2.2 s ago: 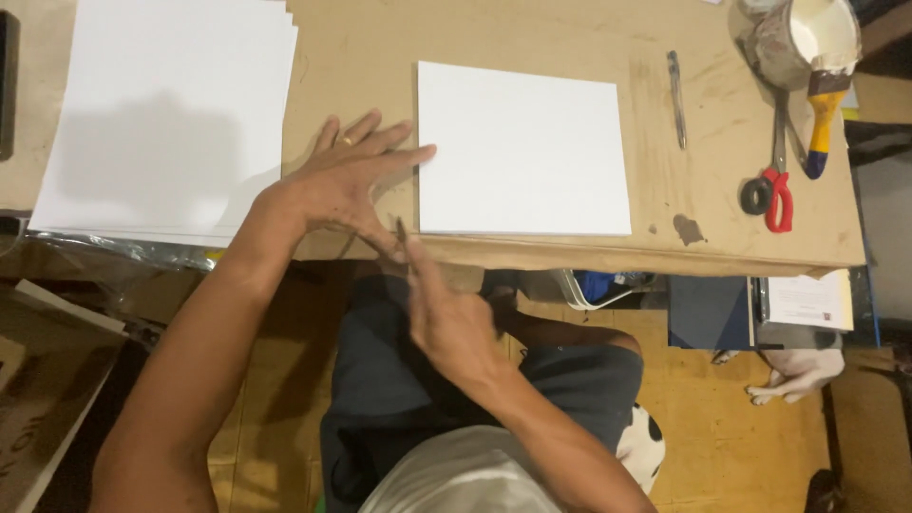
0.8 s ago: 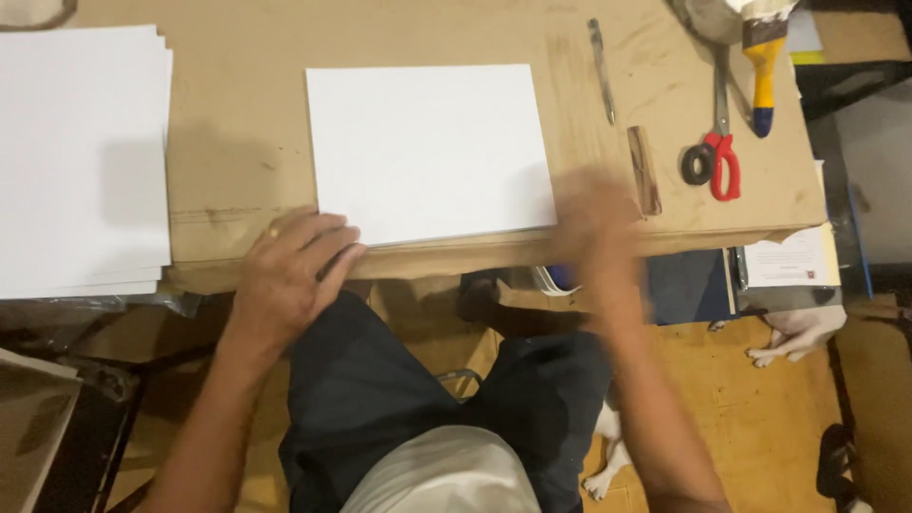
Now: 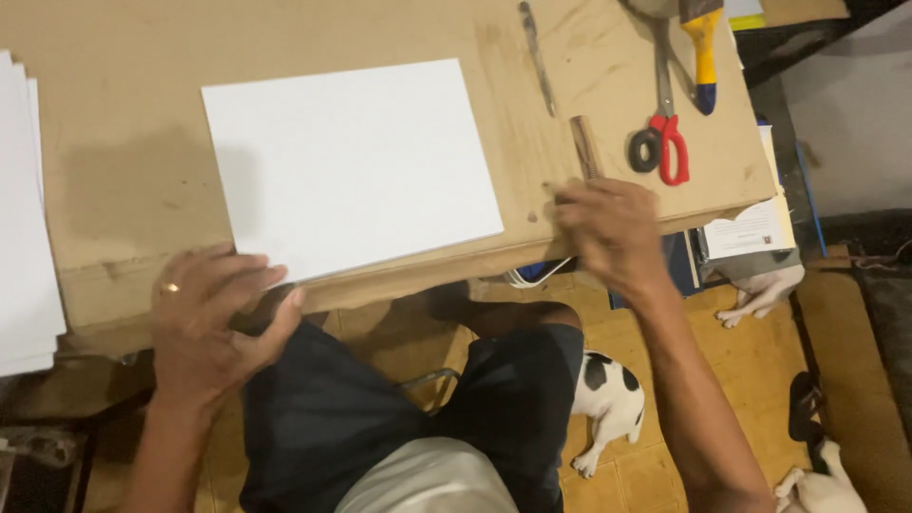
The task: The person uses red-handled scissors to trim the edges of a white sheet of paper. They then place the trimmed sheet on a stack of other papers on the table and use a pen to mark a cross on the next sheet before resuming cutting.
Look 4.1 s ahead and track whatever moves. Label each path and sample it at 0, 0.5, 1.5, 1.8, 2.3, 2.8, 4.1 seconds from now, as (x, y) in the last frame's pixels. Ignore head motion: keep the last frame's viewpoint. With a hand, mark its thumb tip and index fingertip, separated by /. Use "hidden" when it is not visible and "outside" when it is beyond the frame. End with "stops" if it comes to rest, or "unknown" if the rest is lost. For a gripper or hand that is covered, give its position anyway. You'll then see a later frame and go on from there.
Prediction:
white paper sheet marked with a cross: (351, 168) (359, 164) (458, 195) (415, 170) (367, 217) (370, 228) (420, 240)
red-handled scissors: (664, 114) (665, 147) (592, 339) (563, 357) (533, 394) (532, 382) (531, 414)
left hand: (298, 280)/(274, 275) (380, 64)/(364, 76) (421, 185)/(410, 174) (280, 156)/(286, 156) (361, 316)/(343, 318) (416, 330)/(409, 309) (490, 345)/(471, 318)
right hand: (571, 215)/(562, 217) (661, 184)/(671, 177) (568, 374)/(568, 372) (542, 397)/(542, 395) (502, 428)/(511, 434) (504, 418)/(510, 424) (542, 471)/(512, 479)

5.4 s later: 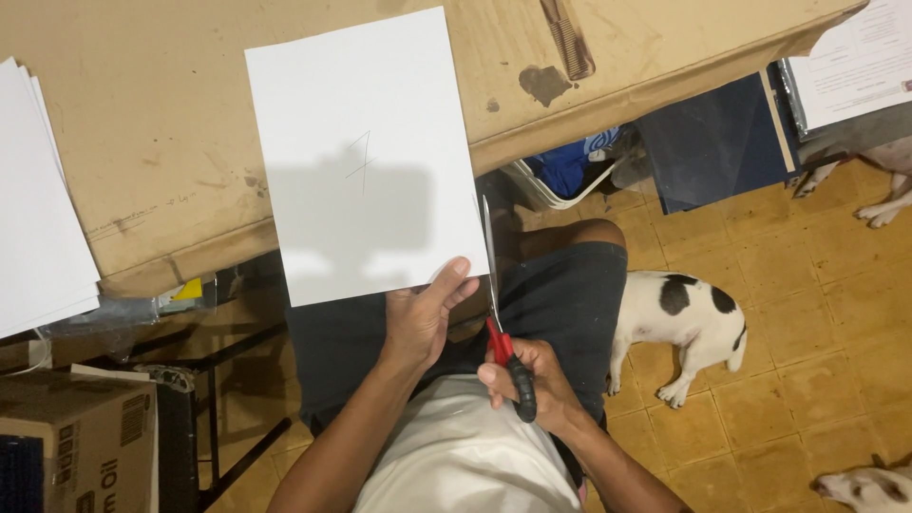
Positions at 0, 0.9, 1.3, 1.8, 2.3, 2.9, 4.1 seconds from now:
white paper sheet marked with a cross: (366, 158) (371, 166) (372, 166) (382, 224) (382, 227) (386, 237) (386, 279)
left hand: (463, 263)/(446, 241) (461, 269)/(444, 254) (413, 257)/(382, 230) (422, 314)/(401, 290) (419, 316)/(401, 289) (422, 330)/(401, 298) (419, 366)/(397, 339)
right hand: (480, 370)/(492, 381) (477, 369)/(507, 390) (496, 384)/(510, 405) (477, 361)/(492, 384) (469, 365)/(503, 388) (475, 375)/(486, 383) (487, 388)/(490, 395)

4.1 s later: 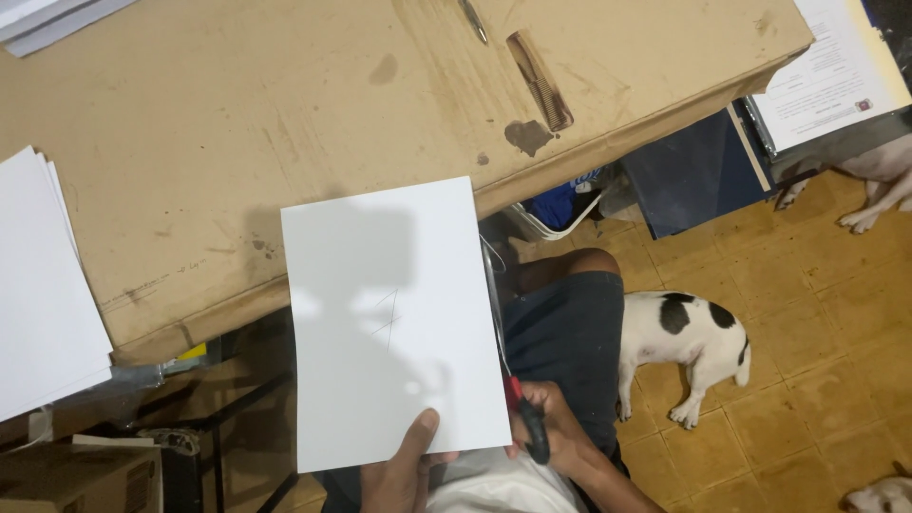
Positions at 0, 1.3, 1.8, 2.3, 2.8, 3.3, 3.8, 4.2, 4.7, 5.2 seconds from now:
white paper sheet marked with a cross: (393, 326) hidden hidden (389, 360) (351, 240) (351, 234) (348, 239) (306, 221) (337, 225) (337, 225)
red-handled scissors: (510, 373) (498, 352) (504, 339) (517, 337) (534, 335) (526, 338) (529, 338) (524, 340) (500, 352) (489, 353)
right hand: (499, 426)/(503, 433) (484, 394)/(489, 400) (483, 374)/(488, 389) (498, 380)/(515, 405) (513, 375)/(524, 392) (507, 378)/(519, 400) (510, 376)/(522, 400) (504, 381)/(514, 395) (495, 407)/(498, 419) (482, 400)/(480, 413)

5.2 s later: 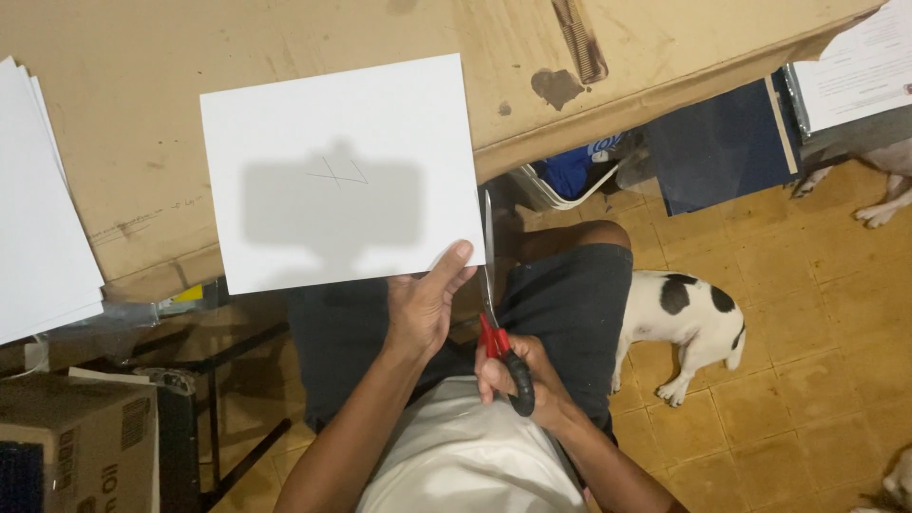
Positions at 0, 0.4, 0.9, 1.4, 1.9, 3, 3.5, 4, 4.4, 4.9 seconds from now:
white paper sheet marked with a cross: (342, 175) (342, 176) (343, 179) (342, 178) (344, 177) (344, 180) (346, 184) (346, 184) (348, 184) (355, 207)
left hand: (466, 248)/(447, 225) (467, 248)/(448, 225) (467, 249)/(446, 228) (466, 249)/(449, 229) (467, 247)/(438, 220) (468, 249)/(444, 227) (467, 250)/(447, 232) (468, 251)/(444, 227) (468, 253)/(444, 229) (428, 263)/(402, 241)
right hand: (483, 367)/(479, 379) (476, 363)/(480, 379) (474, 363)/(484, 386) (484, 365)/(482, 393) (468, 363)/(491, 378) (466, 363)/(491, 378) (469, 364)/(500, 379) (466, 356)/(501, 379) (469, 359)/(500, 377) (472, 357)/(493, 373)

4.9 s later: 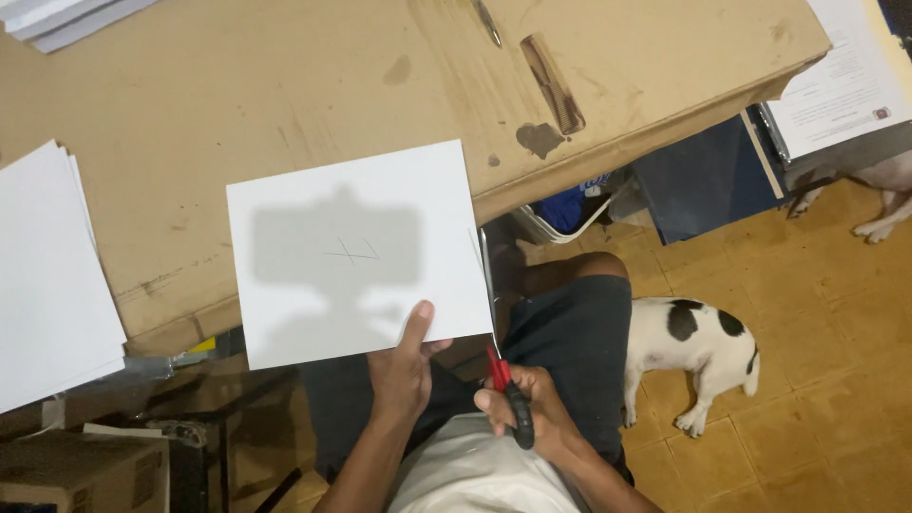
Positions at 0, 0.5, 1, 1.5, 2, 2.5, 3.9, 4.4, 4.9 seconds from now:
white paper sheet marked with a cross: (358, 255) (359, 257) (359, 259) (369, 281) (369, 283) (368, 282) (378, 312) (380, 328) (377, 332)
red-handled scissors: (496, 349) (499, 353) (505, 359) (505, 359) (504, 359) (506, 366) (510, 359) (505, 344) (503, 345)
left hand: (428, 304)/(403, 284) (430, 307)/(411, 292) (430, 307)/(407, 286) (438, 334)/(413, 310) (438, 335)/(414, 314) (436, 336)/(409, 312) (439, 369)/(418, 335) (439, 391)/(412, 357) (437, 397)/(414, 360)
right hand: (475, 394)/(497, 409) (475, 397)/(512, 419) (488, 406)/(505, 433) (484, 397)/(500, 407) (478, 395)/(511, 414) (482, 408)/(513, 422) (487, 406)/(496, 414) (480, 379)/(480, 382) (474, 381)/(474, 383)

